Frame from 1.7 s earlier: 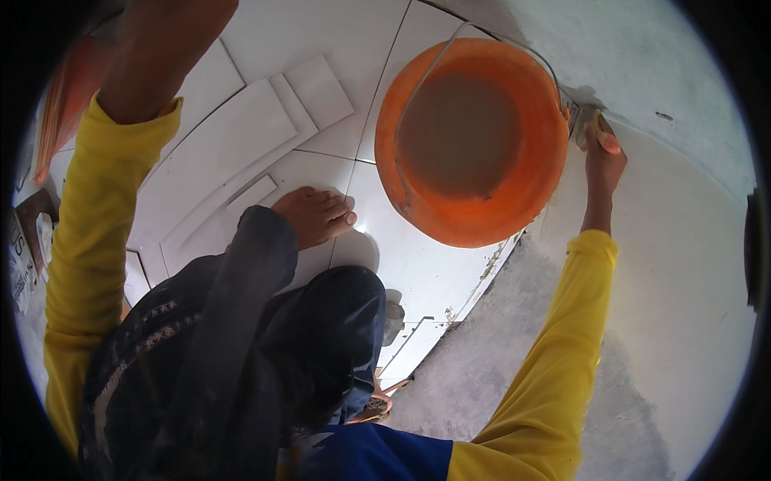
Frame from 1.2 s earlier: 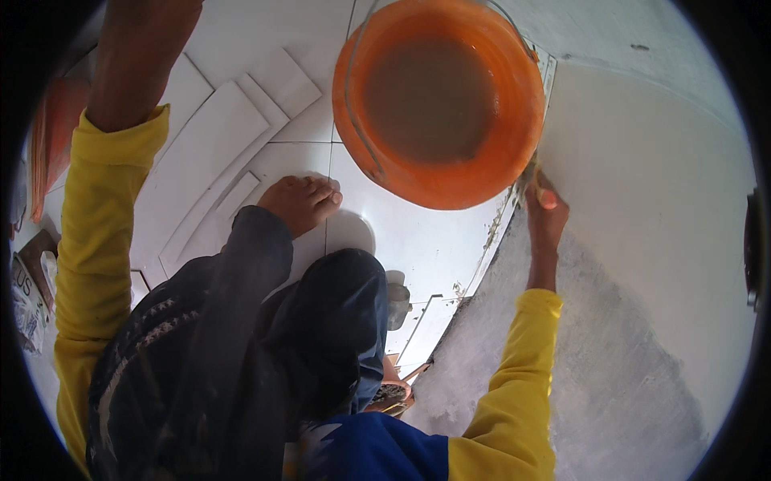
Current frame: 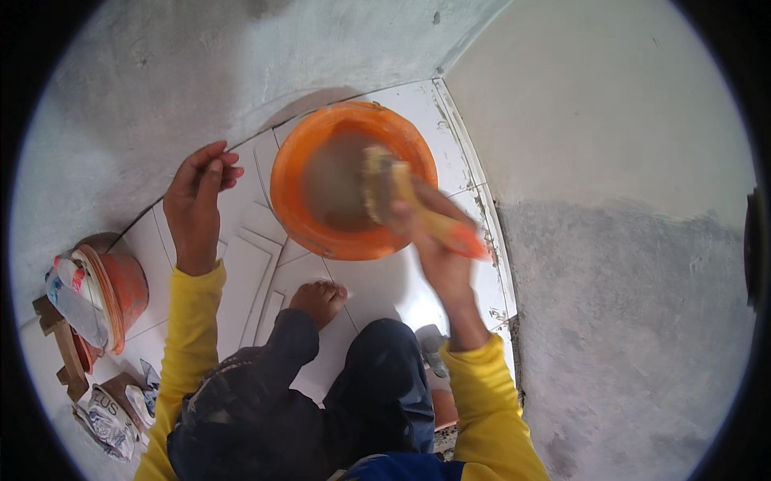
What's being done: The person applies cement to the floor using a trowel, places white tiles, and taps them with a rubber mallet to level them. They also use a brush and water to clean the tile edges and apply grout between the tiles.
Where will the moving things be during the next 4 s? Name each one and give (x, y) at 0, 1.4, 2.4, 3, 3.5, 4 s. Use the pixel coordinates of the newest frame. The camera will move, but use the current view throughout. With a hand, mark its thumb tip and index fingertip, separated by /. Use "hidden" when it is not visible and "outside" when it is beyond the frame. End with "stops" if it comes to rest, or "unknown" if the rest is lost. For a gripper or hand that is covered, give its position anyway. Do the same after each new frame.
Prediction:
wooden paintbrush with red-tipped handle: (412, 202) (452, 116) (475, 153) (511, 283) (531, 340) (360, 204)
left hand: (211, 163)/(219, 145) (183, 169)/(190, 152) (178, 170)/(186, 152) (188, 164)/(196, 143) (181, 166)/(188, 147) (177, 164)/(183, 145)
right hand: (405, 212)/(413, 188) (462, 103)/(464, 105) (474, 152)/(477, 145) (511, 293)/(513, 280) (531, 341)/(534, 331) (360, 228)/(362, 210)

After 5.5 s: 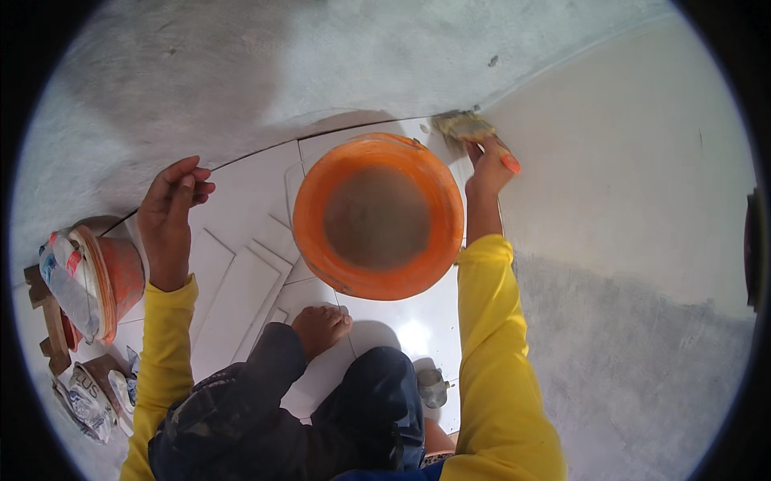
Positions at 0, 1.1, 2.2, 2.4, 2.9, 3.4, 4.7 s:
wooden paintbrush with red-tipped handle: (478, 135) (499, 307) (477, 366) (502, 366) (505, 358) (511, 376) (401, 265)
left hand: (183, 179)/(193, 160) (188, 172)/(198, 152) (209, 153)/(220, 133) (199, 150)/(211, 130) (205, 150)/(216, 130) (212, 162)/(221, 142) (449, 223)/(458, 203)
right hand: (486, 136)/(488, 136) (494, 321)/(502, 309) (473, 384)/(480, 374) (494, 381)/(501, 373) (498, 376)/(508, 367) (504, 391)/(514, 385) (407, 356)/(414, 353)

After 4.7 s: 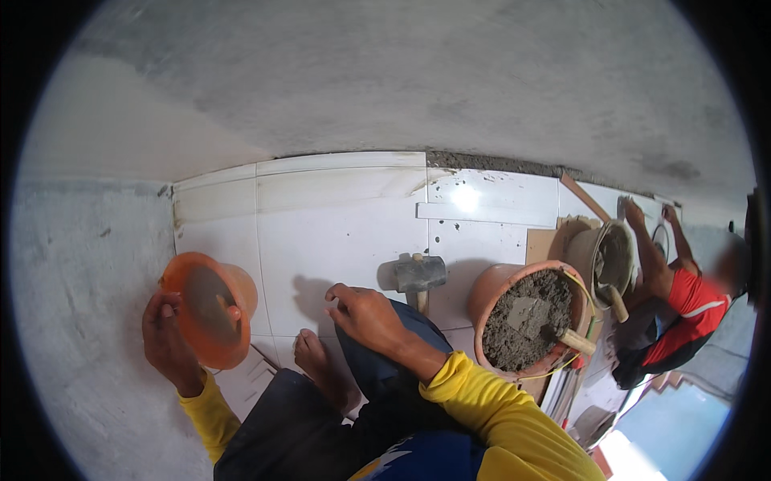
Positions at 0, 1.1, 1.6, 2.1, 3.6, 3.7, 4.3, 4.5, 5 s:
square-bladed trowel with wooden handle: (542, 326) (538, 321) (538, 320) (554, 337) stops
pointed trowel with wooden handle: (605, 286) (605, 286) (605, 286) (605, 286) (624, 292) (622, 293) (640, 293) (619, 272) (351, 158)
left hand: (164, 307)/(159, 292) (343, 335)/(344, 308) (349, 349)/(352, 315) (344, 347)/(350, 312) (361, 344)/(364, 316) (362, 344)/(364, 315) (357, 340)/(359, 311) (353, 342)/(355, 314) (346, 336)/(346, 310)
right hand: (330, 310)/(333, 300) (564, 339)/(568, 333) (555, 344)/(565, 324) (565, 367)/(579, 354) (644, 254)/(649, 258) (645, 255)/(650, 261) (646, 329)/(640, 337) (634, 308)/(628, 305) (383, 186)/(393, 169)

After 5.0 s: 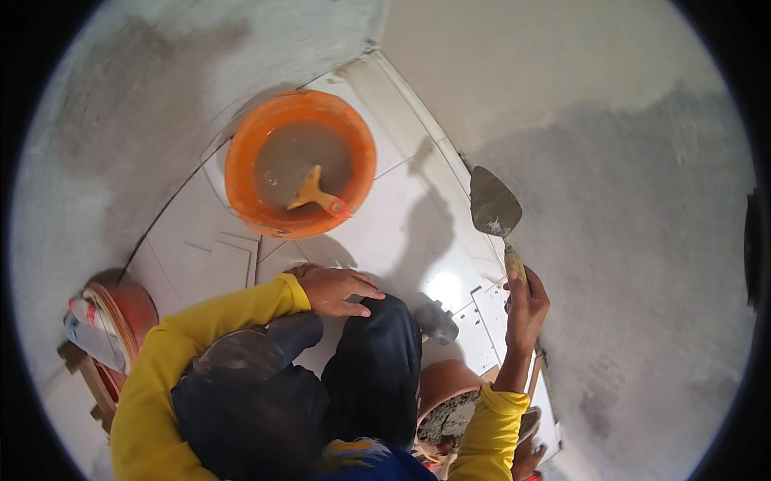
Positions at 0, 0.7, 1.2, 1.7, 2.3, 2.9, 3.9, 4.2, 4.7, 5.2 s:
pointed trowel with wooden handle: (502, 228) (468, 168) (468, 159) (464, 145) (462, 146) (489, 202) (508, 361) (507, 354) (507, 259) (476, 179)
left hand: (366, 315)/(380, 296) (364, 312)/(377, 295) (360, 311)/(374, 294) (358, 311)/(374, 294) (357, 312)/(374, 292) (362, 308)/(377, 290) (448, 213)/(456, 184) (448, 217)/(458, 189) (455, 222)/(464, 193) (458, 226)/(454, 205)
right hand: (513, 274)/(516, 267) (481, 188)/(489, 192) (482, 178)/(492, 179) (479, 159)/(490, 169) (480, 163)/(489, 167) (505, 236)/(518, 236) (477, 396)/(459, 383) (472, 391)/(462, 374) (488, 308)/(502, 292) (474, 213)/(484, 208)

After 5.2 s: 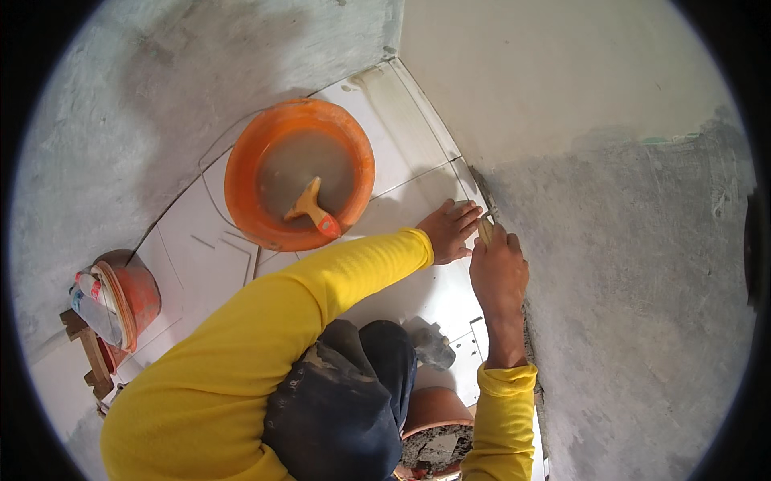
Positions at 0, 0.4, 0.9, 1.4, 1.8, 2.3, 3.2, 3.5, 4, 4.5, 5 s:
pointed trowel with wooden handle: (488, 204) (496, 205) (504, 219) (522, 355) (522, 347) (523, 347) (521, 318) (520, 294) (525, 331) (524, 351) (531, 349)
left hand: (467, 251)/(467, 228) (469, 252)/(477, 220) (470, 252)/(478, 221) (473, 224)/(482, 206) (465, 224)/(479, 205) stops
right hand: (481, 242)/(493, 237) (492, 242)/(501, 228) (497, 261)/(512, 253) (502, 392)/(519, 382) (503, 383)/(519, 372) (508, 381)/(520, 370) (519, 354)/(533, 343) (511, 327)/(524, 313) (518, 361)/(533, 349) (508, 382)/(523, 371) (521, 378)/(531, 367)

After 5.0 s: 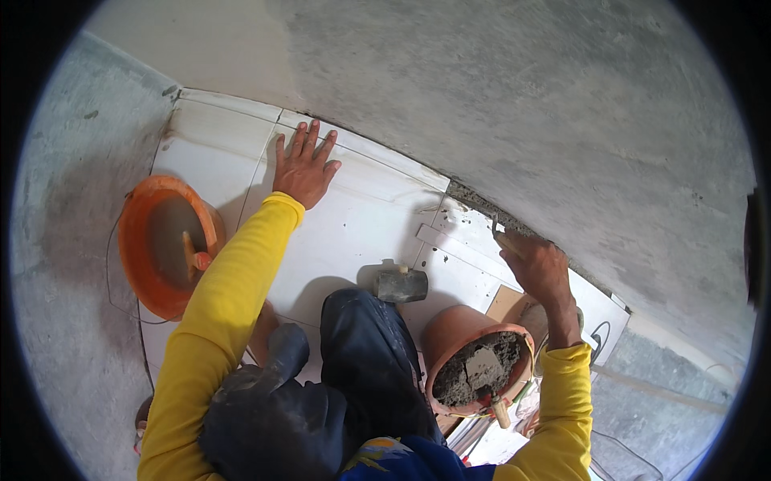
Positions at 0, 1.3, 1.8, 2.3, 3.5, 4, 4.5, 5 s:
pointed trowel with wooden handle: (493, 219) (482, 223) (482, 223) (501, 243) (392, 168) (435, 210) (549, 367) hidden
left hand: (335, 162)/(332, 131) (337, 162)/(333, 132) (337, 162)/(331, 132) (310, 150)/(294, 127) (329, 151)/(309, 126) (296, 154)/(285, 139) (328, 218)/(324, 189) (263, 315)/(259, 297)
right hand: (505, 253)/(508, 236) (488, 268)/(494, 246) (488, 267)/(496, 245) (499, 286)/(511, 269) (409, 215)/(417, 192) (457, 277)/(473, 245) (545, 380)/(540, 384) (525, 271)/(529, 267)

